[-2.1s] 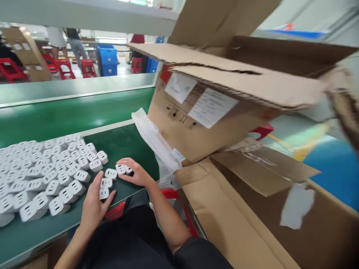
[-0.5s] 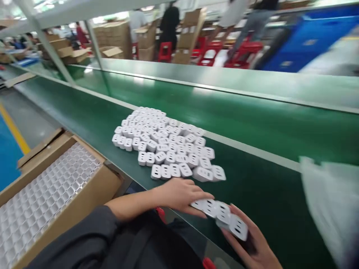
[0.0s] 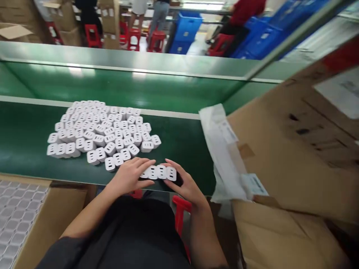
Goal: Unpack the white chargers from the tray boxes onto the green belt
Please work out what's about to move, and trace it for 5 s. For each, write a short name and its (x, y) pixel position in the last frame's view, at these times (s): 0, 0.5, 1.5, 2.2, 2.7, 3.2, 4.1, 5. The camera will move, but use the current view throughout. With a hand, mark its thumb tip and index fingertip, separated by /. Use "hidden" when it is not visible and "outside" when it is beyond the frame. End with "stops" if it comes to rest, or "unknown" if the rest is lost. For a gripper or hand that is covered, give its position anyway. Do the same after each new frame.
single white charger: (144, 173) (146, 170) (147, 169) (146, 169) (146, 169) (145, 170) (145, 169) (203, 152)
left hand: (153, 180)/(155, 161) (152, 180)/(157, 162) (147, 180)/(150, 158) (147, 178)/(152, 158) (147, 179)/(151, 159) (145, 179)/(150, 159) (137, 179)/(143, 154) (140, 180)/(149, 155)
right hand: (165, 179)/(165, 160) (166, 181)/(167, 160) (172, 182)/(173, 163) (167, 182)/(170, 164) (161, 183)/(166, 161) (160, 182)/(163, 163) (142, 176)/(141, 164) (160, 182)/(161, 162)

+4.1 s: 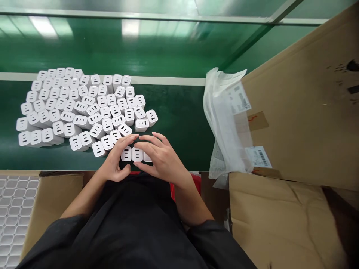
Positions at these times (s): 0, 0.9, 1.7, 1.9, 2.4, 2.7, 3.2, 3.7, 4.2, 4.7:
row of white chargers: (145, 155) (153, 154) (151, 155) stops
single white charger: (137, 154) (207, 127) stops
left hand: (130, 164)/(134, 138) (135, 163)/(142, 137) (142, 163)/(143, 134) (141, 163)/(143, 135) (142, 163)/(144, 135) (141, 163)/(143, 135) (142, 163)/(144, 135) (141, 163)/(143, 134) (142, 164)/(142, 134) (141, 163)/(144, 137)
right hand: (136, 161)/(133, 148) (156, 164)/(157, 143) (150, 161)/(150, 145) (150, 162)/(150, 146) (150, 163)/(149, 147) (150, 162)/(149, 147) (150, 162)/(149, 147) (150, 163)/(150, 147) (158, 165)/(158, 145) (154, 163)/(153, 147)

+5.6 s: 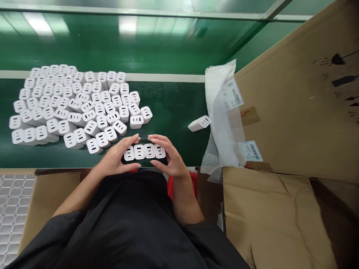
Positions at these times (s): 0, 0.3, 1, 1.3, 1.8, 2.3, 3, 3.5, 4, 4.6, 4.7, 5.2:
row of white chargers: (144, 152) (147, 152) (131, 141) (122, 147) (157, 149) (165, 137) (167, 138) (168, 137) (169, 135) (102, 180) (102, 180) hidden
white foam sheet: (220, 121) (220, 121) (220, 121) (220, 121) (220, 121) (220, 121) (220, 121) (220, 111) (345, 109) (61, 198) (37, 235) outside
left hand: (139, 166)/(138, 135) (157, 163)/(157, 137) (122, 130)/(129, 125) (99, 131)/(124, 131) (155, 157)/(150, 137) (171, 145)/(166, 131) (171, 146)/(170, 130) (172, 143)/(168, 128) (177, 144)/(172, 126) (19, 221)/(28, 206) outside/(5, 245) outside
right hand: (153, 162)/(151, 140) (174, 140)/(167, 130) (145, 158)/(145, 141) (134, 161)/(136, 145) (143, 152)/(142, 154) (172, 148)/(167, 146) (198, 146)/(201, 134) (231, 139)/(226, 136) (330, 171)/(326, 160) (66, 232)/(55, 225) (46, 246)/(45, 233) (3, 215)/outside

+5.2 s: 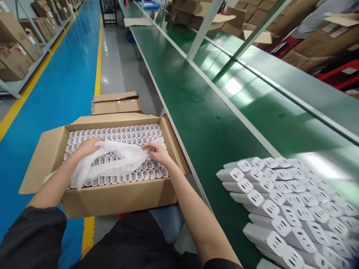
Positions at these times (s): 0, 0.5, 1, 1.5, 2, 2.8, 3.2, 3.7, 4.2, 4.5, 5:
white foam sheet: (112, 158) (115, 165) (127, 169) (118, 168) (132, 172) (114, 175) (115, 190) (125, 196) (125, 188) (128, 183) (123, 169)
left hand: (102, 147)/(105, 141) (108, 147)/(110, 143) (109, 147)/(110, 147) (108, 147)/(109, 147) (113, 166)/(109, 163) (100, 139)/(102, 142) (124, 151)/(123, 151) (130, 164)/(129, 161) (109, 184)/(111, 178) (87, 170)/(86, 166) (84, 151)/(81, 148)
right hand: (152, 154)/(143, 148) (125, 164)/(131, 159) (134, 150)/(136, 152) (123, 155)/(121, 154) (144, 148)/(147, 156) (152, 163)/(156, 168) (155, 164)/(158, 169) (130, 170)/(136, 157) (151, 154)/(150, 156) (167, 149)/(165, 150) (162, 137)/(158, 137)

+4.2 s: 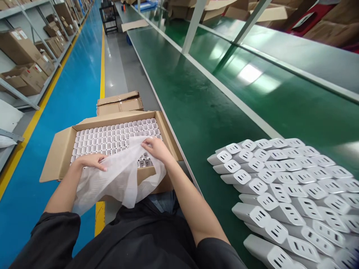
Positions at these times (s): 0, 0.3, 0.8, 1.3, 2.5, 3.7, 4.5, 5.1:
white foam sheet: (121, 173) (125, 170) (122, 161) (117, 152) (114, 150) (113, 156) stops
left hand: (107, 170)/(110, 166) (90, 161)/(90, 159) (89, 147)/(87, 145) (84, 142)/(83, 140) (95, 150)/(89, 142) unknown
right hand: (143, 144)/(143, 146) (160, 139)/(159, 141) (156, 129)/(154, 131) (151, 127)/(151, 126) (144, 127)/(145, 127) (134, 141)/(127, 136) (138, 141)/(134, 133) (138, 137)/(140, 126)

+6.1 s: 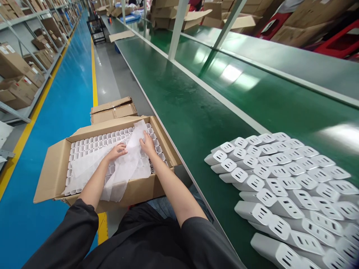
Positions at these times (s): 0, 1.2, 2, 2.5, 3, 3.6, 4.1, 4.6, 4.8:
white foam sheet: (115, 164) (113, 159) (115, 159) (117, 160) (113, 160) (114, 155) (109, 155) stops
left hand: (128, 151)/(127, 153) (121, 145)/(120, 142) (118, 143)/(118, 140) (119, 145)/(120, 143) (118, 152)/(119, 144) (99, 138)/(97, 135) (105, 139)/(107, 135) (102, 147)/(96, 142) (102, 146)/(95, 142)

